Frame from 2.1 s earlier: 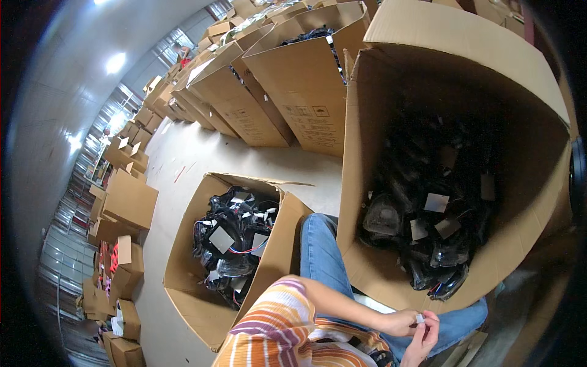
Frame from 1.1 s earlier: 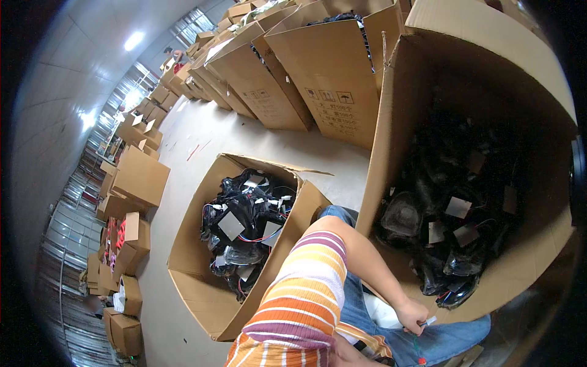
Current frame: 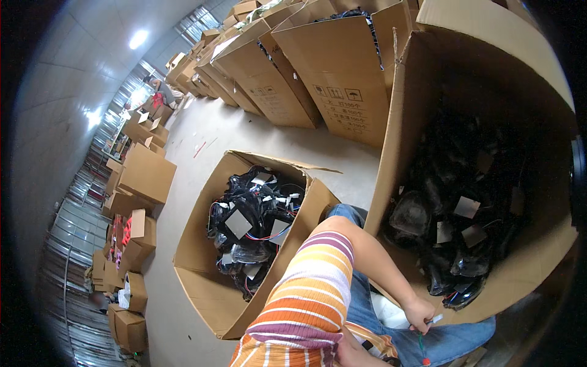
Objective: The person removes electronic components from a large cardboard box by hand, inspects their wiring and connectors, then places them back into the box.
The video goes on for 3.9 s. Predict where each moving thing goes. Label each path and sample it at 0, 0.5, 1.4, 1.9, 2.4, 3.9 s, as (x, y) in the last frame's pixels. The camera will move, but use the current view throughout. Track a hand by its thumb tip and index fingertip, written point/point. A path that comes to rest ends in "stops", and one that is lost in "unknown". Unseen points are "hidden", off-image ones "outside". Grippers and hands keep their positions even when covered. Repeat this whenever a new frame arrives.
right hand: (321, 337)/(311, 320) (316, 344)/(309, 335) (319, 354)/(305, 347) (307, 347)/(295, 338) (351, 347)/(341, 349) (316, 365)/(303, 356)

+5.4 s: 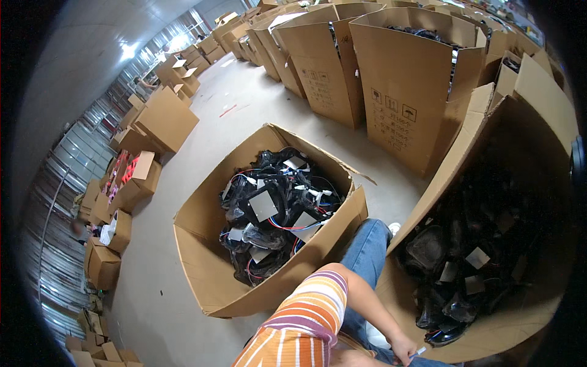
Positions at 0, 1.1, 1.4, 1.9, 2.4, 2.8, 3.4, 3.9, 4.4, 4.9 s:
white test plug with wires: (421, 350) (426, 352) (425, 351) (430, 346) (424, 360) outside (424, 366) (420, 365) outside (395, 366)
black headlamp with wires: (474, 284) (474, 284) (474, 284) (474, 284) (474, 284) (474, 284) (474, 284) (474, 283) (460, 322) (423, 317)
left hand: outside outside (409, 366)/outside (415, 365)/outside outside (450, 329)/(452, 327) (480, 286)/(480, 285) (484, 290)/(486, 276) (463, 320)/(465, 315) (419, 331)/(421, 330)
right hand: outside/(290, 362) outside/(310, 360) (324, 364)/(312, 354) (433, 363)/(433, 356) (421, 364)/(424, 357) outside outside outside outside outside

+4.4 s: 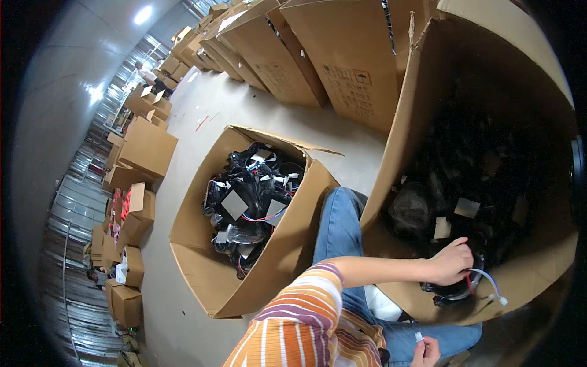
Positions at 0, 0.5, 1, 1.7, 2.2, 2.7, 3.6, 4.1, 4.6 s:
white test plug with wires: (419, 337) (396, 338) (406, 342) (405, 347) (409, 341) (412, 348) (413, 345) (420, 334) (435, 354)
black headlamp with wires: (451, 283) (409, 282) (409, 287) (408, 298) (412, 299) (412, 290) (407, 290) (414, 283) (383, 265)
left hand: (464, 276)/(465, 271) (415, 296)/(418, 295) (403, 319)/(402, 323) (394, 333)/(383, 335) (402, 326)/(386, 330) (404, 314)/(410, 315) (386, 320)/(393, 322) (396, 311)/(402, 311) (334, 259)/(341, 254)
right hand: (419, 346)/(420, 342) (399, 342)/(401, 341) (408, 347)/(410, 345) (410, 351)/(411, 349) (410, 347)/(412, 347) (414, 353)/(416, 350) (417, 351)/(419, 351) (425, 338)/(427, 339) (435, 356)/(435, 359)

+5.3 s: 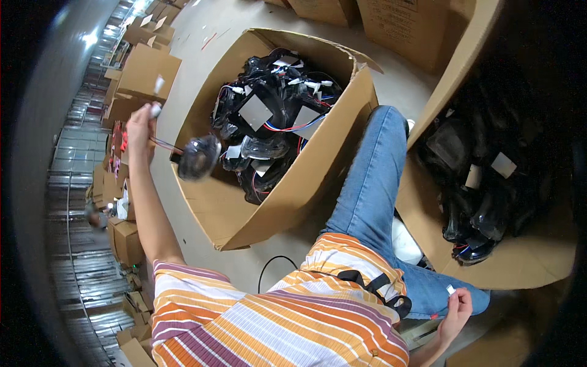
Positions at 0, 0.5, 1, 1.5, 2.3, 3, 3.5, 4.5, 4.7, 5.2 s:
white test plug with wires: (451, 290) (448, 287) (428, 291) (420, 303) (413, 292) (410, 285) (412, 287) (424, 301) (436, 302) (431, 310)
large open cardboard box: (495, 156) (495, 156) (495, 156) (533, 160) (502, 161) (515, 185) (487, 179) stops
black headlamp with wires: (197, 157) (222, 200) hidden hidden hidden hidden hidden hidden hidden hidden
black headlamp with wires: hidden hidden hidden (475, 263) (475, 263) (475, 263) (475, 263) (462, 243) (448, 238) (449, 255)
left hand: (150, 106)/(157, 108) (203, 169)/(206, 178) (321, 82)/(325, 82) unknown
right hand: (451, 296)/(452, 296) (449, 294)/(450, 294) (432, 298)/(432, 297) (420, 310)/(421, 309) (416, 301)/(417, 298) (409, 291)/(412, 289) (414, 296)/(415, 295) (425, 307)/(427, 306) (436, 310)/(439, 310) (435, 316)/(439, 313)

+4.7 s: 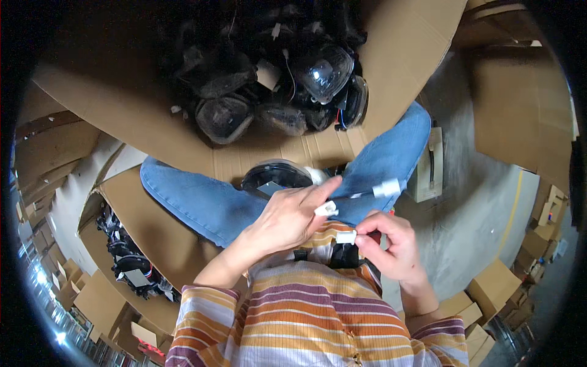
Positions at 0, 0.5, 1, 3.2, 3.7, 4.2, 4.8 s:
white test plug with wires: (346, 237) (350, 251) (335, 250) (342, 225) (342, 221) (336, 227) (324, 224)
black headlamp with wires: (277, 180) (293, 195) (295, 196) hidden hidden hidden hidden
black headlamp with wires: (281, 119) (281, 119) (281, 119) (281, 119) (286, 133) (288, 147) (277, 169)
left hand: (322, 212)/(335, 178) (316, 274)/(333, 271) (318, 273)/(330, 276) (197, 195)/(187, 170) (283, 136)/(272, 135) (271, 137)/(281, 136) (286, 213)/(305, 182)
right hand: (359, 241)/(361, 236) (365, 246)/(363, 241) (349, 248)/(351, 246) (354, 226)/(354, 223) (355, 222)/(355, 219) (348, 227)/(347, 223) (335, 225)/(338, 223)

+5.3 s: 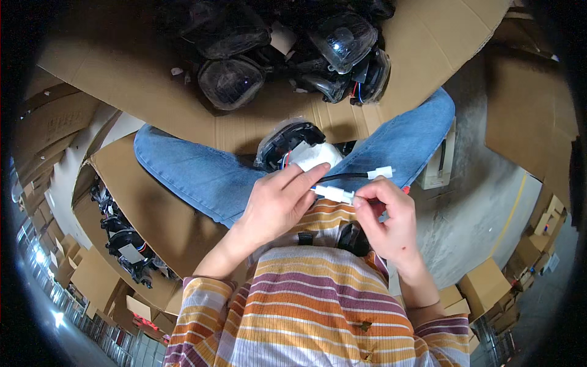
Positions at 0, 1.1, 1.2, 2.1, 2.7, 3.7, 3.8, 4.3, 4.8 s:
white test plug with wires: (345, 197) (386, 228) (384, 229) (370, 205) (361, 207) (349, 202) (346, 205) (340, 209) (344, 218)
black headlamp with wires: (290, 147) (297, 153) (297, 153) (133, 255) (133, 273) stops
black headlamp with wires: (230, 83) (230, 83) (230, 83) (230, 83) (232, 84) (284, 94) (281, 92) (264, 146) (284, 136)
left hand: (307, 194)/(323, 169) (295, 202)/(287, 214) (296, 203)/(287, 215) (101, 335)/(95, 325) (205, 78)/(201, 79) (277, 60)/(275, 59) (267, 51)/(269, 52) (272, 141)/(285, 131) (298, 195)/(303, 197)
right hand: (357, 201)/(362, 200) (399, 224)/(402, 219) (397, 225)/(400, 220) (382, 204)/(384, 200) (371, 207)/(374, 204) (361, 201)/(362, 199) (357, 204)/(358, 202) (351, 209)/(353, 205) (355, 218)/(358, 211)

